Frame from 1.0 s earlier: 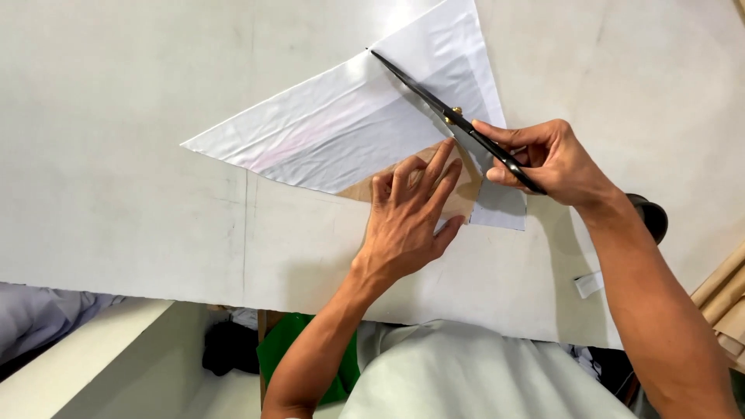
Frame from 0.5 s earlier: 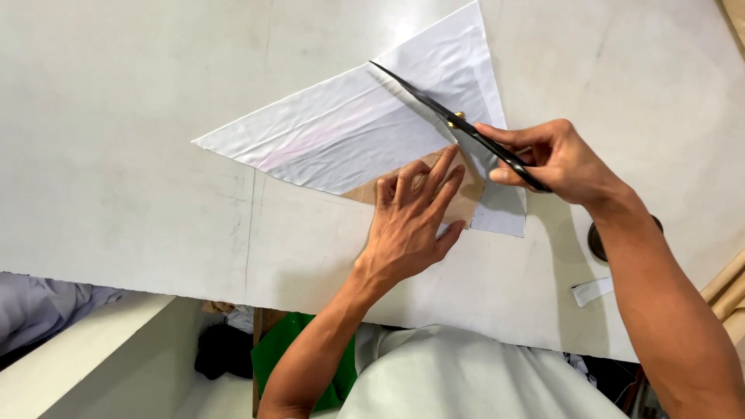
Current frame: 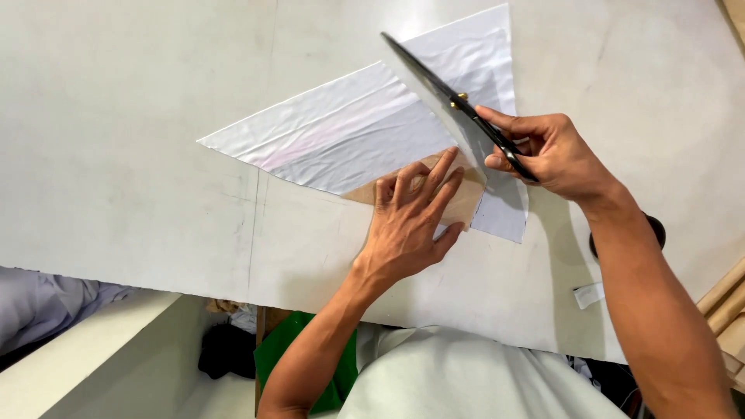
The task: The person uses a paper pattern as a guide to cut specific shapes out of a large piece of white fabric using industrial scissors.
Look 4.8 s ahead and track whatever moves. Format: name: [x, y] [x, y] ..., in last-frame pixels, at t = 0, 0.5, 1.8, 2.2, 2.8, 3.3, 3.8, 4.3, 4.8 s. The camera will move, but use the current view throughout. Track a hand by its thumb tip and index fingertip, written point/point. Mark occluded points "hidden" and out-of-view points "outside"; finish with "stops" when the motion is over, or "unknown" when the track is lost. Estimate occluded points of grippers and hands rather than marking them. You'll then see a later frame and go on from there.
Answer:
black tailor's scissors: [461, 104] [538, 170] [519, 205] [505, 186] [512, 180] [502, 180] [491, 186] [466, 188] [449, 185]
small brown paper pattern: [428, 187] [382, 214] [381, 212] [384, 210] [385, 210] [387, 210] stops
large white fabric piece: [340, 135] [308, 142] [300, 150] [310, 158] stops
narrow white fabric offcut: [480, 76] [541, 125] [518, 115] stops
left hand: [454, 227]/[459, 174] [395, 260]/[406, 218] [392, 229]/[384, 218] [392, 229]/[382, 217] [391, 230]/[382, 217] [387, 229]/[378, 219] [383, 230]/[377, 221] [382, 230]/[377, 220] [377, 229]/[374, 220]
right hand: [489, 163]/[482, 113] [554, 238]/[556, 184] [579, 241]/[540, 204] [572, 217]/[529, 183] [582, 211]/[535, 175] [572, 212]/[525, 176] [555, 218]/[510, 181] [533, 222]/[488, 183] [510, 221]/[468, 180]

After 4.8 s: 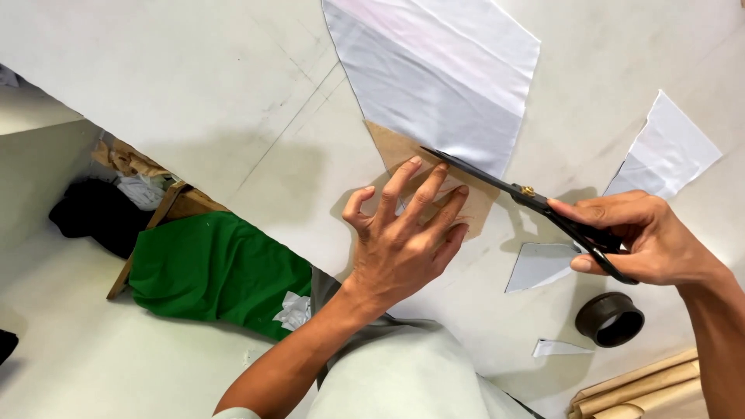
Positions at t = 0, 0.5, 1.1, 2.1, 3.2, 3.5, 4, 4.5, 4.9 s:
black tailor's scissors: [526, 196] [515, 184] [501, 171] [515, 170] [565, 341] [573, 279] [593, 262] stops
small brown paper pattern: [440, 182] [441, 181] [443, 181] [445, 178] [434, 172] [434, 172] [441, 179] [526, 217] [684, 263]
large white fabric piece: [436, 79] [436, 79] [436, 79] [430, 70] outside [19, 90] hidden hidden hidden
left hand: [454, 206]/[459, 195] [450, 207]/[455, 194] [449, 207]/[452, 193] [458, 214]/[459, 203] [465, 18]/outside [66, 116]/[36, 82] [341, 155]/[362, 130] [387, 121]/[394, 114] [388, 119]/[397, 108]
right hand: [572, 266]/[553, 203] [563, 254]/[542, 191] [552, 237]/[525, 174] [563, 257]/[551, 188] [512, 372]/[555, 359] [516, 308]/[557, 301] [486, 199]/[516, 190] [578, 240]/[575, 239] [699, 297]/[711, 292]

